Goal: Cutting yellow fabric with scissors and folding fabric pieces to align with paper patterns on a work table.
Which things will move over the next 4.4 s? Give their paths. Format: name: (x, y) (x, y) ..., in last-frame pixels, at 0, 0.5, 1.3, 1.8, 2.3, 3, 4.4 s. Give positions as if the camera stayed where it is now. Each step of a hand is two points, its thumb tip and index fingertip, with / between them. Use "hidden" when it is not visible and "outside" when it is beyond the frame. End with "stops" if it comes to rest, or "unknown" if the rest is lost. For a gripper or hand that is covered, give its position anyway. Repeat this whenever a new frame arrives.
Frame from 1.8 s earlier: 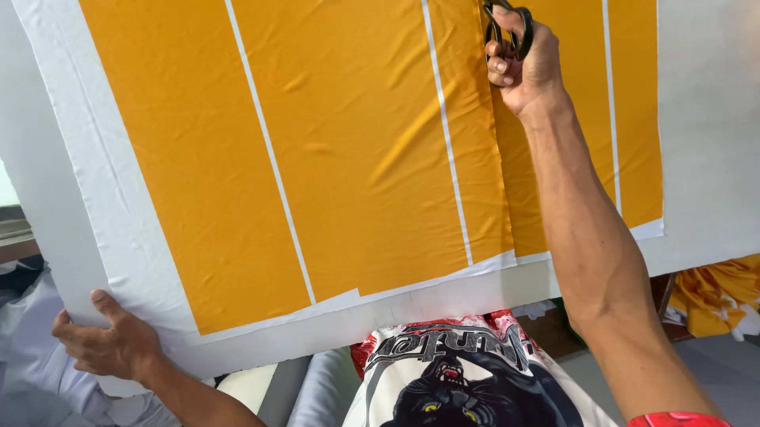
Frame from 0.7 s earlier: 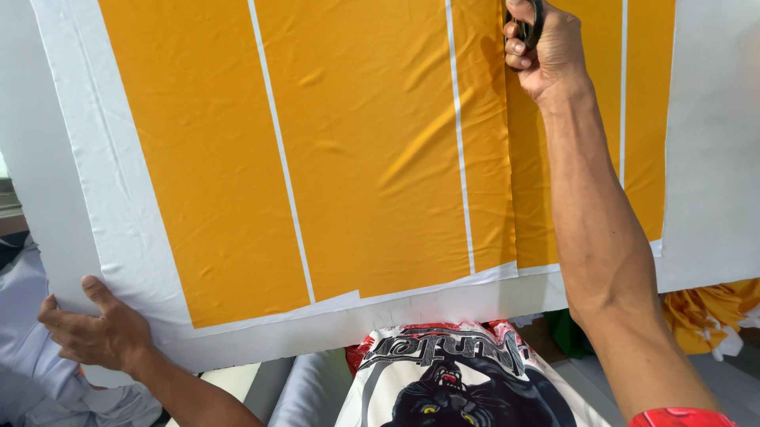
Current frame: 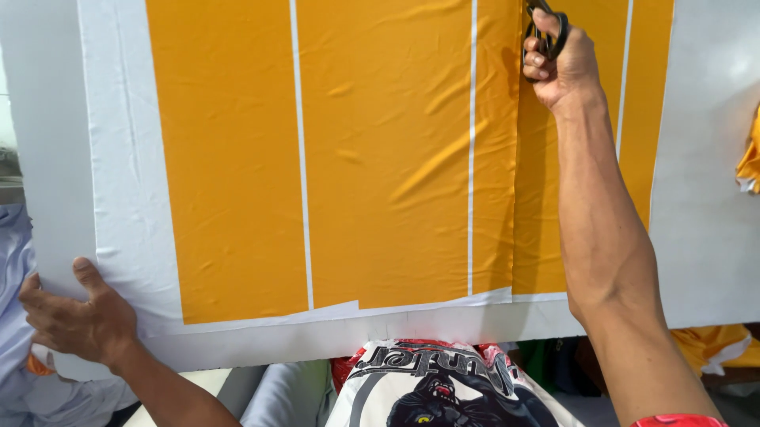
black tailor's scissors with brass pivot: (540, 17) outside (501, 339) (427, 397) (362, 389) (360, 366) (362, 349)
left hand: (76, 262)/(38, 278) (78, 258)/(36, 279) (72, 259)/(30, 277) (133, 274)/(29, 262) (189, 337)/(106, 259) (191, 324)/(106, 255) (193, 326)/(107, 254)
right hand: (535, 16)/(545, 24) outside/(540, 3) (517, 388)/(515, 351) outside/(439, 407) outside/(364, 406) outside/(366, 381) (352, 415)/(368, 369)

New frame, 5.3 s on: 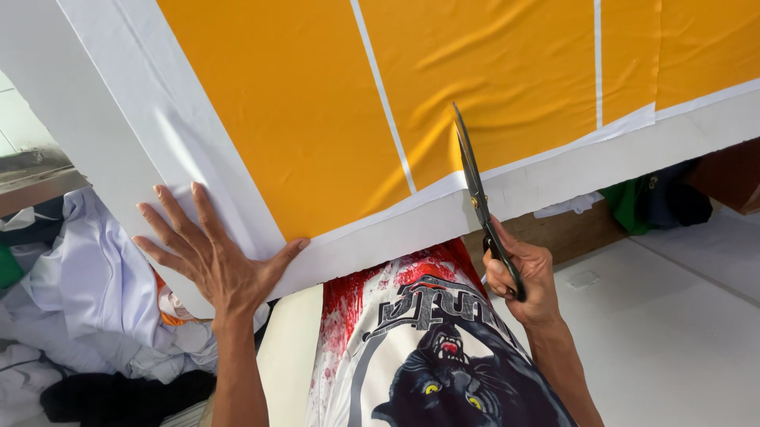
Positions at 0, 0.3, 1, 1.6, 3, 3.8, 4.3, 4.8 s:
black tailor's scissors with brass pivot: (479, 200) (474, 183) (470, 167) (466, 144) (456, 67) (443, 31) (436, 1) outside
right hand: (488, 265)/(489, 219) (488, 248)/(485, 203) (478, 233)/(482, 187) (473, 212)/(478, 167) (472, 136)/(468, 96) (457, 100)/(458, 55) (456, 69)/(454, 58) (452, 39)/(453, 36)

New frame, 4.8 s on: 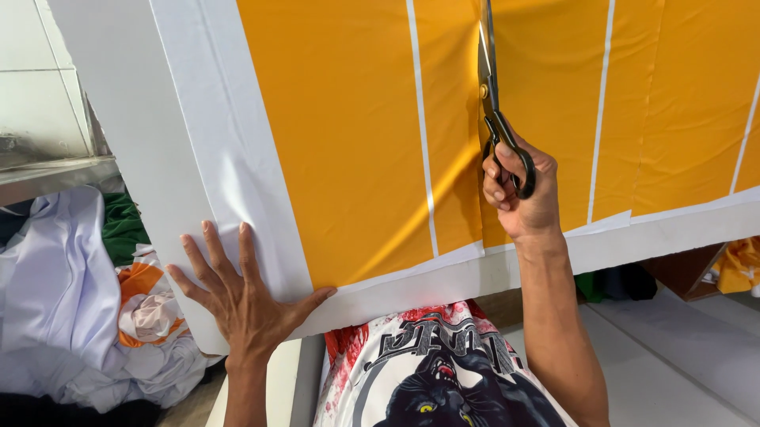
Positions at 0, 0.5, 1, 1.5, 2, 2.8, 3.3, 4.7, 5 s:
black tailor's scissors with brass pivot: (489, 95) (489, 74) (488, 50) (486, 29) (487, 6) outside outside outside outside
right hand: (499, 150)/(498, 146) (503, 125)/(504, 137) (504, 103)/(515, 123) (502, 79)/(512, 104) (505, 52)/(502, 67) (501, 12)/(505, 33) outside outside outside

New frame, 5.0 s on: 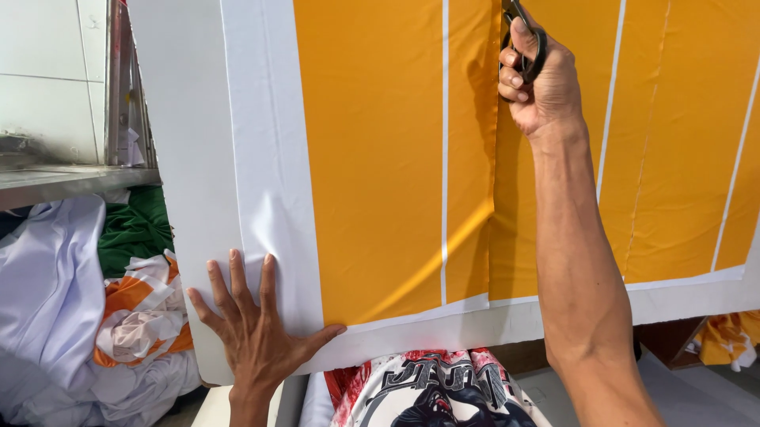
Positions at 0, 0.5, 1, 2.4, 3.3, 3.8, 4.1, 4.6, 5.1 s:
black tailor's scissors with brass pivot: (514, 21) outside outside (335, 382) (336, 370) (329, 352) (323, 348) (321, 329) (321, 293)
left hand: (342, 329)/(267, 259) (341, 331)/(268, 258) (346, 337)/(271, 265) (289, 347)/(249, 277) (289, 351)/(246, 277) (288, 351)/(243, 277) stops
right hand: (517, 18)/(529, 46) outside/(534, 16) outside outside/(341, 399) outside/(344, 391) (328, 420)/(336, 375) (320, 417)/(331, 369) (319, 392)/(327, 349) (320, 357)/(329, 314)

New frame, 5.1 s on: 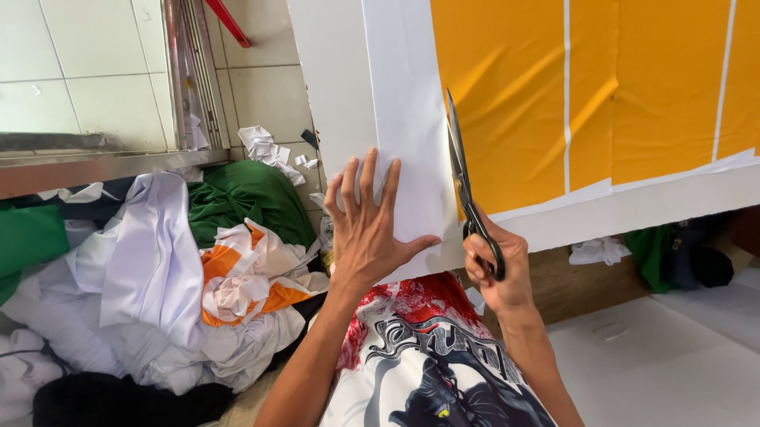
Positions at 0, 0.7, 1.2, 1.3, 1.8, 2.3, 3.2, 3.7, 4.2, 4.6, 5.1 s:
black tailor's scissors with brass pivot: (463, 184) (458, 145) (455, 119) (453, 119) (451, 83) (448, 44) outside outside outside outside outside
left hand: (442, 242)/(397, 163) (440, 244)/(396, 162) (440, 243)/(396, 161) (440, 243)/(396, 161) (441, 240)/(397, 158) (441, 240)/(395, 159) (440, 237)/(395, 158) (443, 224)/(395, 160) (440, 223)/(398, 163) stops
right hand: (473, 240)/(470, 206) (467, 197)/(465, 166) (466, 170)/(462, 141) (462, 170)/(461, 140) (461, 136)/(458, 107) (467, 92)/(456, 98) (462, 36)/(469, 64) (462, 9)/(463, 29) outside outside outside

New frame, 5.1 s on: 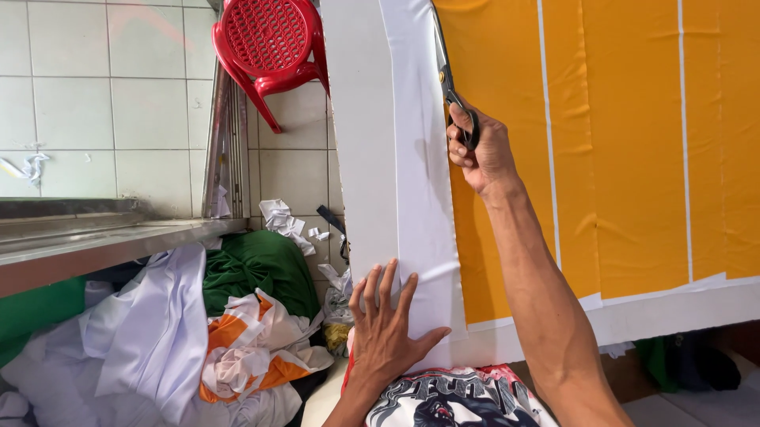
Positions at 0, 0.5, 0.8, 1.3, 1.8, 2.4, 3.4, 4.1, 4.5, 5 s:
black tailor's scissors with brass pivot: (448, 79) (442, 59) (444, 46) (439, 27) (435, 16) (603, 264) outside outside stops
yellow fabric panels with white stripes: (615, 142) (615, 142) (615, 142) (615, 142) (615, 142) (615, 142) (615, 142) (735, 168) outside outside
white fabric offcut strip: (423, 172) (423, 172) (423, 172) (423, 172) (423, 172) (248, 309) hidden hidden hidden hidden
left hand: (448, 329)/(416, 279) (442, 326)/(416, 279) (442, 326)/(416, 278) (442, 327)/(415, 279) (435, 318)/(413, 281) (216, 281)/(193, 282) (539, 222)/(466, 214) (641, 213)/(569, 205) outside/(738, 281) outside
right hand: (453, 106)/(453, 113) (445, 83)/(444, 87) (450, 66)/(452, 78) (439, 46)/(444, 54) (429, 36)/(427, 25) (565, 300)/(602, 281) outside (739, 218)/outside (726, 290)/(719, 265) outside

